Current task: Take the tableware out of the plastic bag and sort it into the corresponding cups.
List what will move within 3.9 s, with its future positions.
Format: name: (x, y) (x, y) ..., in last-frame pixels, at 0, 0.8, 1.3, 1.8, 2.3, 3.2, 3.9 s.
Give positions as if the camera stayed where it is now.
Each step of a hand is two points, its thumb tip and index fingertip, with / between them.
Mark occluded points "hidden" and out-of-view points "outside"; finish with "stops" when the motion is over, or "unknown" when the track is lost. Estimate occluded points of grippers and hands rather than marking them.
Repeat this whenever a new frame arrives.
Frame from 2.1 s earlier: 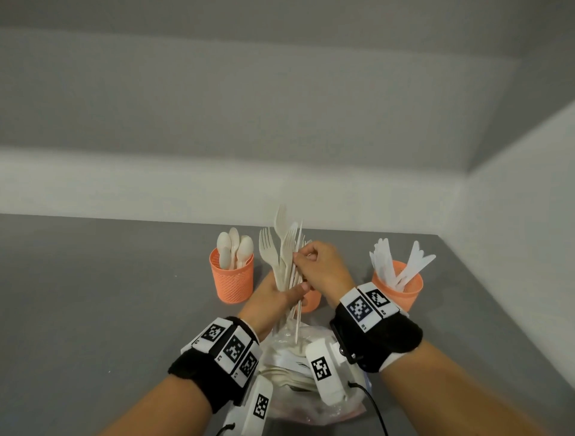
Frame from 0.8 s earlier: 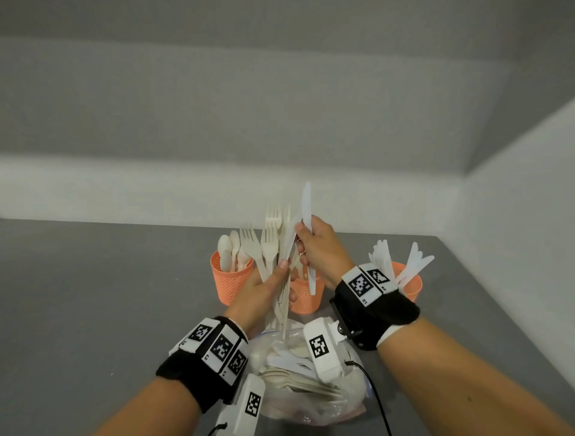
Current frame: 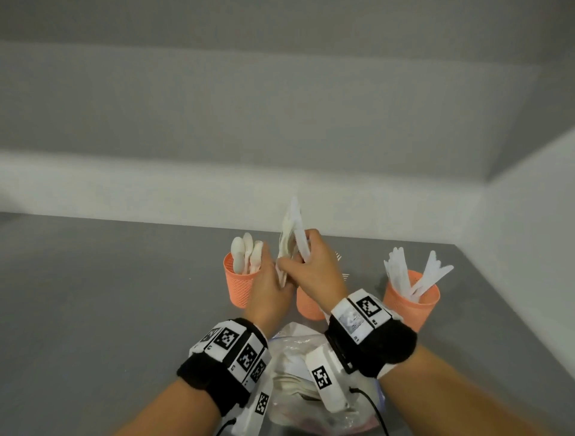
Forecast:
bunch of mixed plastic cutlery: (285, 261) (279, 268) (281, 263) (267, 262) (326, 259) (323, 260) (277, 262)
few white plastic knives: (301, 236) (333, 243) (303, 247) (360, 228) (437, 256) (429, 268) (429, 268)
left hand: (298, 275)/(286, 240) (295, 285)/(298, 256) (297, 263)/(300, 248) (275, 265)/(280, 259) (336, 265)/(346, 266) (329, 263)/(338, 257) (291, 259)/(308, 267)
right hand: (278, 258)/(290, 242) (297, 235)/(309, 232) (295, 239)/(290, 250) (360, 212)/(355, 213) (443, 220)/(436, 215) (321, 246)/(318, 248) (309, 235)/(297, 245)

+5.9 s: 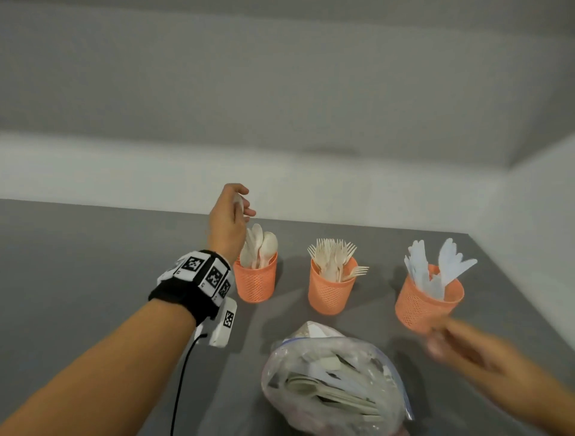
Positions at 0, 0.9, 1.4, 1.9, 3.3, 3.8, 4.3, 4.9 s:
clear plastic zip bag: (335, 381) (325, 379) (315, 377) (325, 392) (336, 395) (316, 388) outside outside
large bunch of mixed plastic cutlery: hidden hidden hidden (306, 373) (351, 314) (399, 294) (372, 286) (330, 294)

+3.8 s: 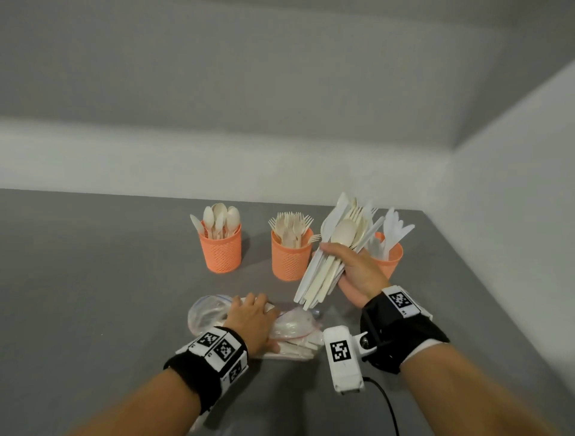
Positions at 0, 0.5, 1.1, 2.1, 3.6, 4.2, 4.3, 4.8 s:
large bunch of mixed plastic cutlery: (337, 252) (313, 245) (277, 253) (282, 257) (277, 239) (263, 229) (264, 230) (285, 234)
few white plastic knives: hidden hidden hidden (303, 260) (329, 192) (274, 189) (272, 190) (320, 185)
left hand: (281, 346)/(279, 304) (329, 287)/(314, 243) (297, 266)/(300, 261) (299, 254)/(303, 246) (292, 264)/(290, 250) (280, 252)/(269, 233) (278, 255)/(268, 234) (294, 260)/(286, 241)
right hand: (318, 247)/(318, 237) (293, 245)/(288, 239) (322, 207)/(331, 194) (298, 243)/(287, 249) (320, 162)/(308, 173) (255, 207)/(260, 187) (259, 208)/(258, 196) (311, 169)/(303, 174)

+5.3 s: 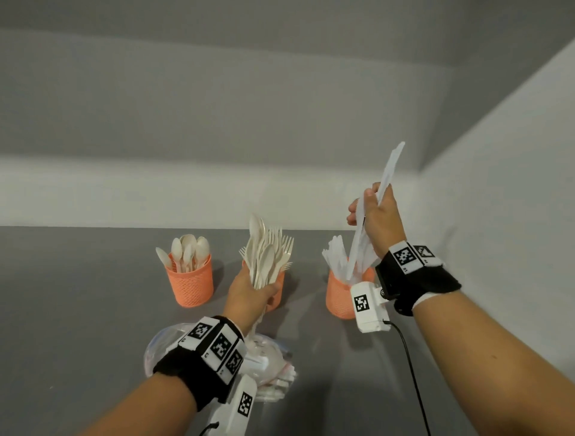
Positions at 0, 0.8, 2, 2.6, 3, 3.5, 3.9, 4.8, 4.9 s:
large bunch of mixed plastic cutlery: (264, 265) (271, 267) (228, 257) (233, 267) (244, 255) (254, 254) (261, 256) (286, 273) (284, 272)
few white plastic knives: (374, 209) (350, 257) (341, 262) (341, 262) hidden hidden hidden hidden hidden
pair of white plastic knives: hidden hidden hidden (239, 251) (276, 192) (261, 222) (323, 180) (365, 226) (361, 231)
left hand: (276, 284)/(271, 263) (299, 271)/(291, 264) (255, 274)/(245, 248) (259, 290)/(247, 250) (254, 279)/(246, 244) (265, 277)/(244, 242) (274, 272)/(249, 247) (303, 270)/(305, 273) (302, 270)/(305, 270)
right hand: (372, 186)/(368, 191) (342, 234)/(345, 228) (230, 253)/(231, 252) (242, 253)/(243, 262) (270, 194)/(268, 191) (254, 227)/(258, 237) (312, 167)/(307, 176) (354, 214)/(345, 222) (352, 222)/(342, 225)

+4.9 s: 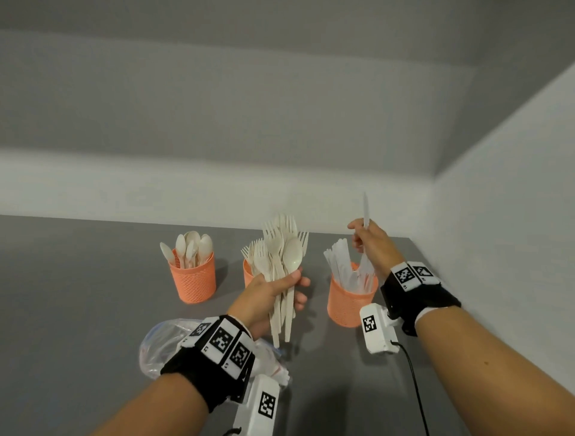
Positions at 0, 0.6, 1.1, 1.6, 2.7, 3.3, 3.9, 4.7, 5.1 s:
large bunch of mixed plastic cutlery: (282, 274) (265, 270) (231, 272) (195, 264) (248, 254) (241, 256) (202, 248) (211, 256) (212, 253)
pair of white plastic knives: (366, 236) (358, 259) hidden hidden hidden hidden hidden hidden hidden
bunch of cream plastic forks: hidden hidden (247, 263) (236, 252) (269, 261) (266, 253) (278, 234) (249, 255) (249, 255)
cream plastic fork: hidden hidden hidden hidden hidden hidden hidden (221, 255) (232, 250)
left hand: (301, 274)/(304, 273) (296, 272)/(292, 272) (246, 279)/(252, 292) (218, 258)/(219, 269) (256, 256)/(258, 246) (253, 245)/(261, 240) (216, 238)/(215, 230) (228, 251)/(229, 249) (231, 246)/(239, 244)
right hand: (358, 226)/(347, 229) (278, 236)/(272, 254) (233, 249)/(232, 260) (239, 229)/(233, 238) (250, 245)/(244, 243) (258, 245)/(243, 240) (276, 224)/(275, 221) (275, 244)/(269, 250) (228, 231)/(226, 233)

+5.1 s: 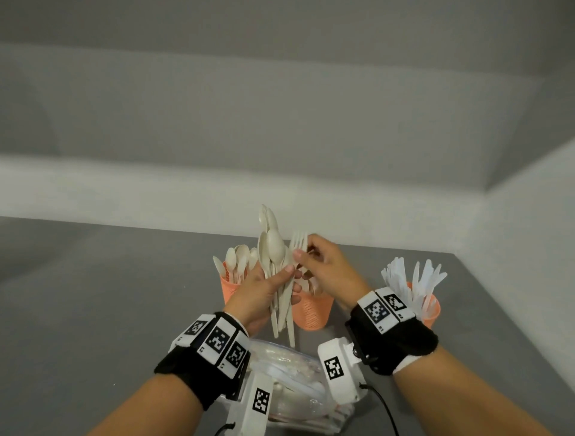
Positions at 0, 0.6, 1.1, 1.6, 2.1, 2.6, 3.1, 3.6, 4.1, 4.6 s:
large bunch of mixed plastic cutlery: (275, 271) (272, 270) (285, 267) (269, 272) (263, 272) (259, 267) (258, 243) (297, 240) (264, 261) (246, 281)
cream plastic fork: (296, 270) (316, 272) hidden hidden hidden hidden hidden hidden hidden hidden
cream plastic fork: hidden hidden hidden (289, 250) (281, 262) (325, 256) hidden hidden hidden hidden
left hand: (295, 265)/(302, 263) (286, 264)/(299, 271) (298, 281)/(289, 250) (293, 270)/(286, 249) (279, 251)/(293, 260) (270, 262)/(278, 252) (268, 235)/(274, 229) (255, 268)/(237, 238) (233, 262)/(236, 248) (236, 251)/(242, 242)
right hand: (292, 249)/(290, 252) (320, 264)/(315, 255) (293, 232)/(285, 210) (283, 236)/(285, 238) (298, 228)/(294, 226) (335, 229)/(330, 232) (245, 266)/(253, 227) (282, 238)/(284, 233) (250, 253)/(259, 242) (251, 248)/(246, 245)

